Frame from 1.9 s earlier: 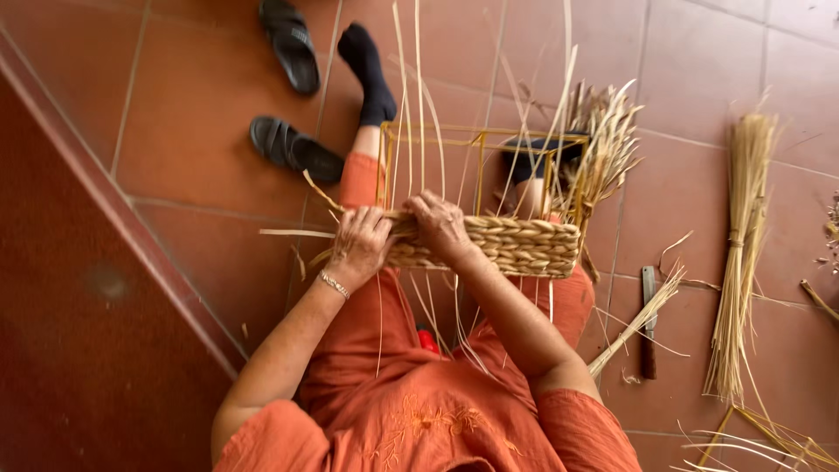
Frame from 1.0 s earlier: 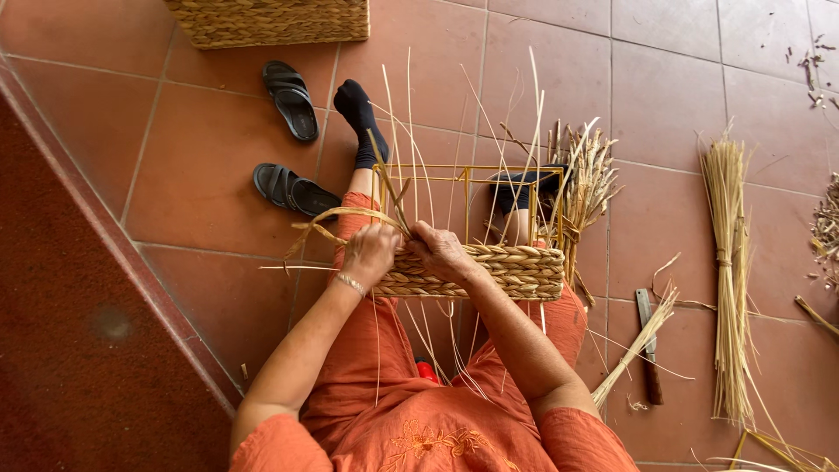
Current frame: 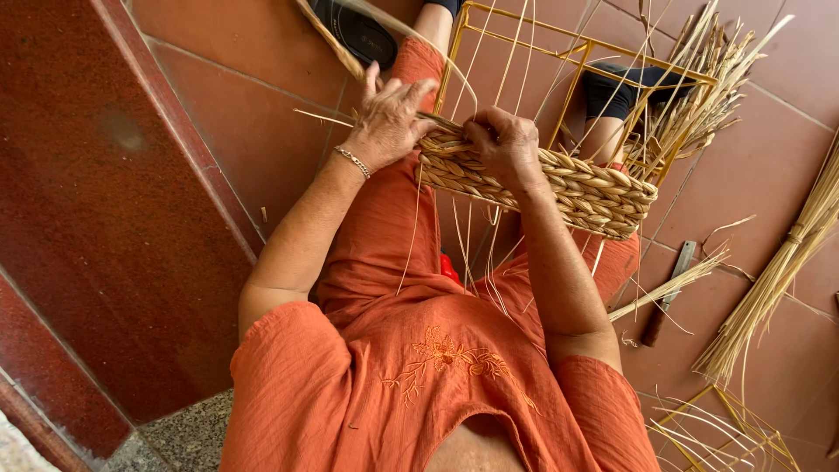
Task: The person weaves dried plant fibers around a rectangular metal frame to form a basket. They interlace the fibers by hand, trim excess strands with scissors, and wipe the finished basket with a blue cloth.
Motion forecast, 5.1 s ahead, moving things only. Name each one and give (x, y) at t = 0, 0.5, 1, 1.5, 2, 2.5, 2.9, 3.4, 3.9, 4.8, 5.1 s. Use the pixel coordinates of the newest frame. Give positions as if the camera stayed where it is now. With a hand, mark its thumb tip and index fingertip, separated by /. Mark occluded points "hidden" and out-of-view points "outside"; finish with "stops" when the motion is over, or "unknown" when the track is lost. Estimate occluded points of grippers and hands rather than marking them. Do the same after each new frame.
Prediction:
partly woven basket on yellow metal frame: (544, 160) (542, 162) (539, 166) (538, 163) (535, 161) (526, 164) (491, 161) (481, 159) (487, 161) (536, 163) (534, 156)
wide dried fiber strand: hidden hidden hidden hidden hidden hidden hidden (594, 234) (548, 302) (307, 113) (396, 132)
left hand: (435, 124)/(434, 91) (428, 159)/(424, 135) (439, 129)/(438, 126) (436, 85)/(438, 95) (425, 108)/(430, 85) (396, 131)/(390, 137) (360, 126)/(361, 117) (378, 122)/(381, 121) (389, 135)/(393, 130) (431, 220)/(445, 205) (387, 127)/(379, 123)
right hand: (468, 127)/(468, 124) (462, 119)/(457, 110) (452, 126)/(456, 124) (455, 127)/(456, 125) (448, 132)/(445, 127) (501, 141)/(494, 134) (663, 238)/(661, 234) (588, 233)/(598, 237) (540, 323)/(542, 328) (450, 207)/(450, 196) (451, 123)/(451, 115)

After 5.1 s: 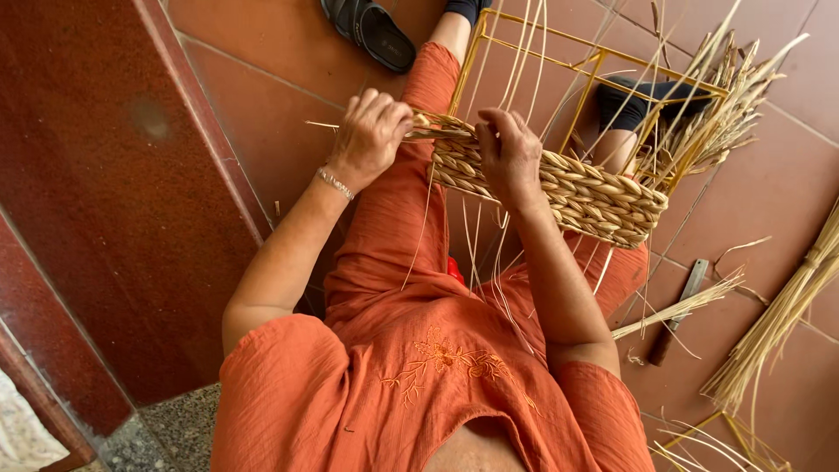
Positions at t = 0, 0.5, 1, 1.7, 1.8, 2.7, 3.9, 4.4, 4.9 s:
partly woven basket on yellow metal frame: (557, 160) (560, 163) (560, 164) (561, 166) (563, 169) (567, 163) (546, 166) (491, 171) (440, 135)
wide dried fiber strand: (422, 126) (338, 134) (338, 131) (327, 131) (330, 130) (333, 96) (330, 152) (407, 120) (384, 151)
left hand: (413, 120)/(406, 115) (463, 123)/(458, 115) (441, 127)/(447, 122) (441, 109)/(429, 92) (434, 79)/(428, 67) (413, 2)/(402, 5) (437, 115)/(435, 101) (354, 113)/(349, 109) (231, 59)/(283, 82)
right hand: (477, 121)/(478, 112) (477, 138)/(481, 133) (473, 116)/(482, 112) (457, 136)/(458, 119) (455, 125)/(460, 117) (461, 114)/(468, 103) (639, 179)/(635, 173) (665, 341)/(660, 340) (591, 335)/(605, 334)

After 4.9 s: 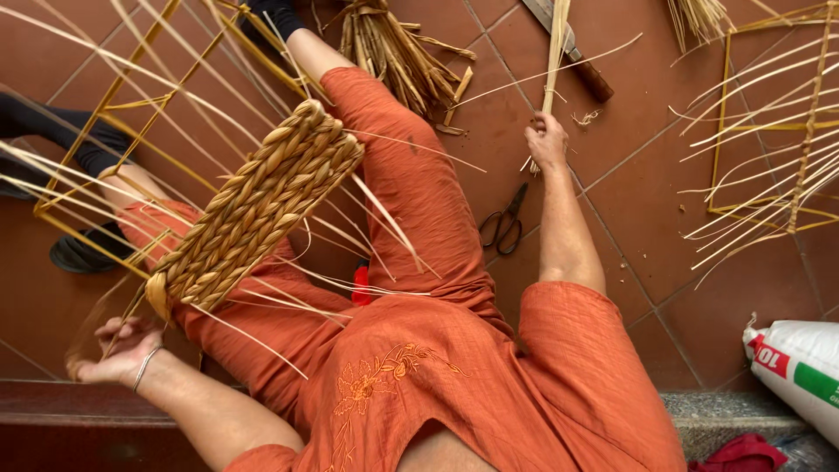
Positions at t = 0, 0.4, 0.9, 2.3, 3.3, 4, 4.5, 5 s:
partly woven basket on yellow metal frame: (229, 186) (213, 195) (239, 166) (199, 160) stops
small bundle of thin reeds: (553, 66) (553, 66) (553, 66) (561, 34) (178, 132) (143, 128) (142, 139) (155, 161)
thin pale reed strip: (551, 72) (560, 65) (468, 61) (276, 199) (41, 267) (7, 285) outside outside
left hand: (49, 366)/(90, 329) (48, 362)/(94, 351) (153, 266)/(150, 260) (256, 195)/(261, 186) (173, 150)/(182, 145) (150, 173)/(159, 174) (132, 188)/(128, 176) outside/(3, 224)
right hand: (524, 119)/(534, 100) (501, 78)/(506, 63) (479, 55)/(473, 29) (534, 94)/(541, 73) (354, 172)/(348, 148) (327, 169)/(320, 156) (325, 174)/(316, 155) (319, 178)/(309, 162)

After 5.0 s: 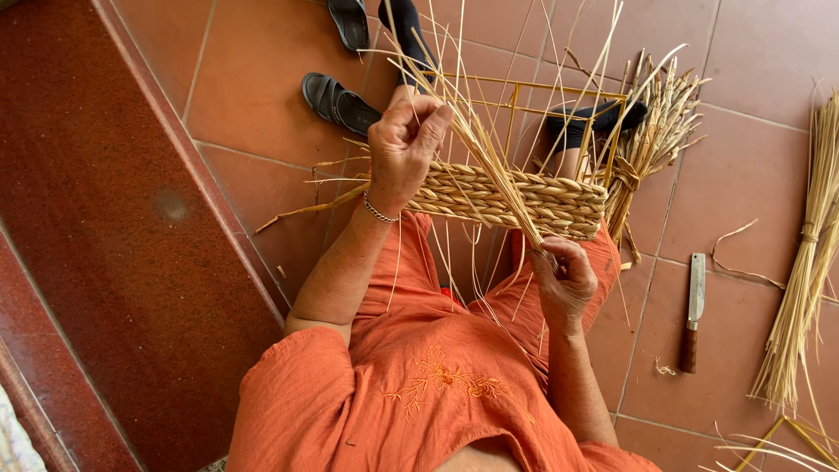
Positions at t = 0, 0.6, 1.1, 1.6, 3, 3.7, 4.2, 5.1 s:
partly woven basket on yellow metal frame: (505, 174) (505, 174) (505, 174) (505, 174) (513, 173) (508, 163) (508, 164) (528, 173)
small bundle of thin reeds: (488, 157) (674, 221) (636, 206) stops
wide dried fiber strand: (328, 205) (328, 205) (328, 205) (328, 205) (342, 175) (350, 112) (354, 119) (379, 179)
thin pale reed strip: (417, 115) (306, 95) (387, 120) (321, 173) (259, 200) stops
thin pale reed strip: (452, 131) (423, 133) (476, 188) (456, 183) (312, 179) (352, 175) (347, 151) (364, 142)
left hand: (446, 109)/(445, 115) (299, 70)/(307, 81) (396, 104)/(396, 116) (316, 140)/(326, 135) (358, 219)/(367, 221) (427, 226)/(425, 217) (432, 238)/(435, 225) (429, 174)/(430, 178)
right hand: (533, 254)/(546, 244) (656, 281)/(667, 288) (519, 266)/(522, 244) (473, 224)/(467, 225) (402, 168)/(405, 159) (415, 123)/(411, 121) (406, 136)/(408, 127) (419, 157)/(427, 157)

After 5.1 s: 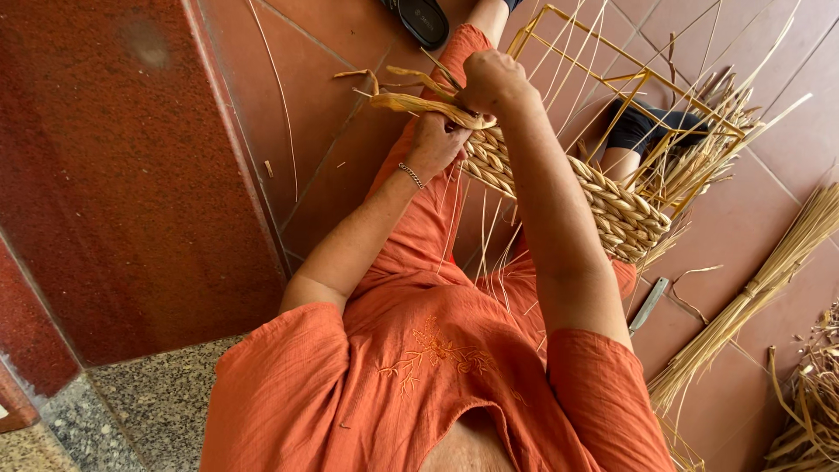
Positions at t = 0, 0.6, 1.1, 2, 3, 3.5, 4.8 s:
partly woven basket on yellow metal frame: (583, 168) (582, 162) (584, 162) (579, 164) (574, 164) (566, 165) (577, 176)
wide dried fiber strand: (419, 105) (423, 70) (429, 15) (500, 104) (525, 114) (558, 140) (509, 200)
thin pale reed strip: (439, 68) (405, 79) stops
left hand: (479, 124)/(477, 127) (490, 101)/(480, 101) (485, 82)/(463, 70) (494, 71)/(496, 83) (491, 82)/(487, 79) (480, 91)/(481, 88) (500, 86)/(490, 73)
right hand: (469, 95)/(477, 97) (496, 79)/(498, 73) (492, 84)/(499, 73) (507, 113)/(501, 93) (546, 119)/(567, 143) (576, 167)/(615, 183) (508, 117)/(507, 98)

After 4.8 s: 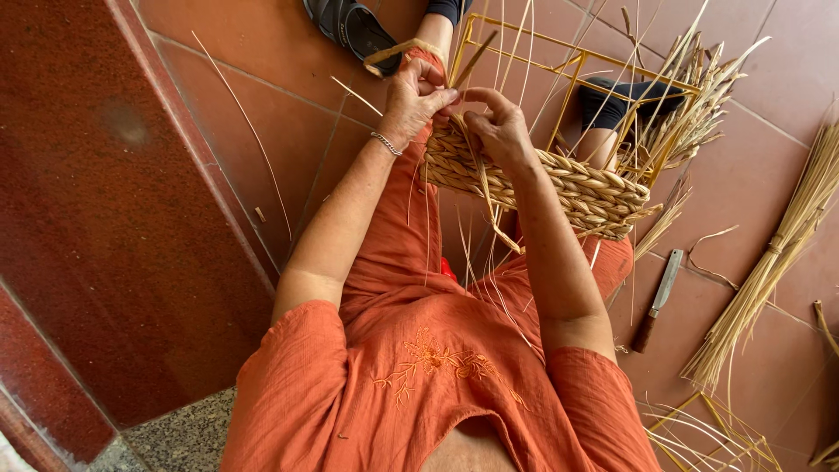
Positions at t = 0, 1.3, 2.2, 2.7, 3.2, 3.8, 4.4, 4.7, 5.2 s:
wide dried fiber strand: (488, 197) (481, 207) (510, 238) (543, 239) (547, 230) (533, 222) (508, 158) (543, 178) (610, 215)
left hand: (453, 90)/(441, 80) (430, 79)/(424, 66) (451, 111)/(439, 130) (449, 110)/(433, 109) (458, 110)/(451, 108) (457, 109)/(462, 117) (485, 150)/(464, 142) (475, 112)/(471, 116) (462, 113)/(470, 89)
right hand: (467, 118)/(462, 100) (595, 168)/(610, 180) (468, 149)/(481, 155) (479, 158)/(493, 161) (480, 142)/(495, 142) (491, 184)/(509, 177) (521, 123)/(546, 127) (521, 137)/(533, 133) (504, 138)/(514, 139)

